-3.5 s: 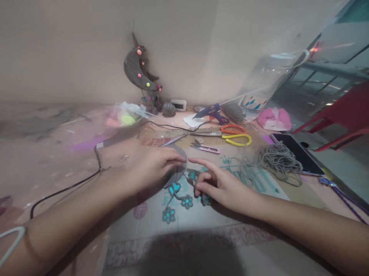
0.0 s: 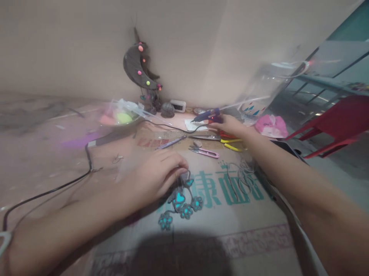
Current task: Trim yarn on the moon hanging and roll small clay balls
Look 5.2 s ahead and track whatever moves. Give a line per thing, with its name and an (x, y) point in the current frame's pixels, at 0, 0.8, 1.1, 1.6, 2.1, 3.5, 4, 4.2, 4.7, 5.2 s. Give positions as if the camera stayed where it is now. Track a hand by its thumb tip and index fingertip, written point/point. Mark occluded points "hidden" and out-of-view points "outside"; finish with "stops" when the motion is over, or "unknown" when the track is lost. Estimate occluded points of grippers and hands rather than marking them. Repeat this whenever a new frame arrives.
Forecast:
left hand: (183, 169)/(183, 173) (181, 164)/(179, 166) (181, 164)/(180, 167) (183, 165)/(182, 167) (182, 164)/(182, 164) (180, 167)/(184, 167) unknown

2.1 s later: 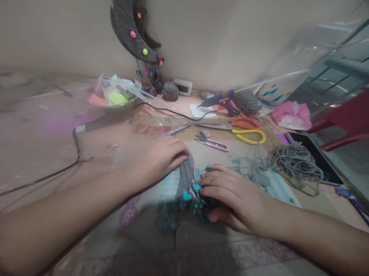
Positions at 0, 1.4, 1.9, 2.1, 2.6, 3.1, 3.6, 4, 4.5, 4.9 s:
blue hot glue gun: (220, 100) (220, 100) (220, 100) (220, 100) (220, 100) (220, 100) (220, 100) (221, 99) (253, 90) (230, 148)
right hand: (209, 222)/(202, 196) (209, 211)/(200, 191) (207, 211)/(200, 191) (208, 211)/(200, 192) (209, 216)/(198, 194) (210, 224)/(196, 191) (237, 144)/(231, 141) (221, 110)/(222, 104) (236, 106)/(243, 116) (222, 158)/(226, 159)

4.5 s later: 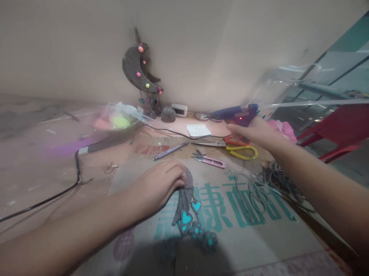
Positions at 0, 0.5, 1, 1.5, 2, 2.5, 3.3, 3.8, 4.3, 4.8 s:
blue hot glue gun: (238, 113) (224, 164) (224, 172) (223, 174) (223, 173) (221, 172) (221, 171) (222, 175) (220, 171) (221, 172)
right hand: (226, 126)/(233, 134) (218, 175)/(222, 175) (222, 184)/(218, 178) (219, 185)/(218, 179) (218, 186)/(215, 181) (215, 181)/(212, 173) (215, 180)/(211, 172) (218, 186)/(217, 182) (214, 180)/(213, 172) (215, 183)/(214, 173)

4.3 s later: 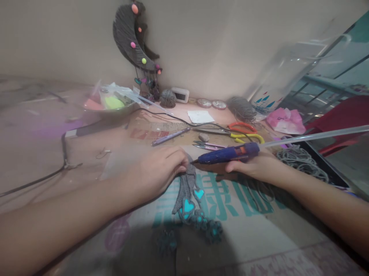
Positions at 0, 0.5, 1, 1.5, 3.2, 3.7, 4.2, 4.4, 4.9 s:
blue hot glue gun: (229, 155) (231, 156) (232, 157) (233, 162) (284, 102) (223, 100) (218, 106) stops
left hand: (183, 167)/(182, 170) (183, 167)/(183, 171) (182, 167)/(181, 172) (183, 167)/(182, 171) (183, 166)/(182, 172) (183, 165)/(180, 171) (183, 164)/(182, 169) (184, 162)/(183, 167) (183, 157)/(183, 163)
right hand: (219, 168)/(217, 161) (220, 170)/(218, 162) (221, 170)/(218, 162) (225, 178)/(225, 173) (258, 120)/(247, 141) (218, 107)/(220, 111) unknown

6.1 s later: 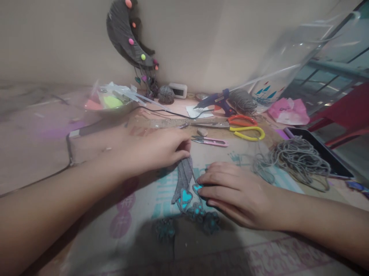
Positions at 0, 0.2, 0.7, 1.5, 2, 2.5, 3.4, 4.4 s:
pink thread snips: (210, 141) (210, 141) (210, 141) (210, 140) (211, 141) (203, 157) (204, 154) (204, 159)
left hand: (188, 153)/(186, 154) (187, 151)/(186, 152) (188, 154)/(187, 150) (179, 148)/(180, 140) (179, 152)/(180, 142) (181, 155)/(186, 150) (181, 158)/(186, 154) (181, 157)/(185, 155)
right hand: (213, 202)/(198, 196) (212, 201)/(199, 197) (212, 202)/(201, 196) (218, 139)/(213, 139) (213, 141)/(211, 143) (208, 155)/(206, 158) (207, 152)/(206, 156) (208, 158)/(207, 160)

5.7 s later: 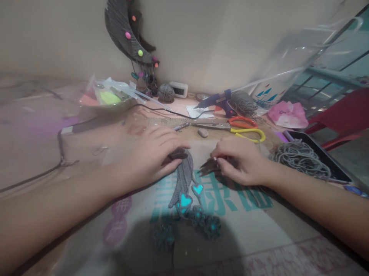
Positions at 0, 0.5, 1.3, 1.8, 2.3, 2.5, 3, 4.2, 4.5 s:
pink thread snips: (211, 164) (210, 147) (205, 151) (201, 154) (204, 160) (203, 164) (202, 165) (263, 166) (263, 166)
left hand: (182, 158)/(188, 151) (187, 157)/(187, 141) (178, 144)/(175, 157) (185, 153)/(183, 155) (184, 154)/(186, 156) (183, 158)/(190, 159) (183, 160)/(190, 162) unknown
right hand: (217, 159)/(214, 162) (210, 153)/(204, 142) (208, 156)/(201, 146) (205, 156)/(199, 153) (209, 159)/(209, 164) (206, 164)/(208, 167) (205, 166)/(208, 168) unknown

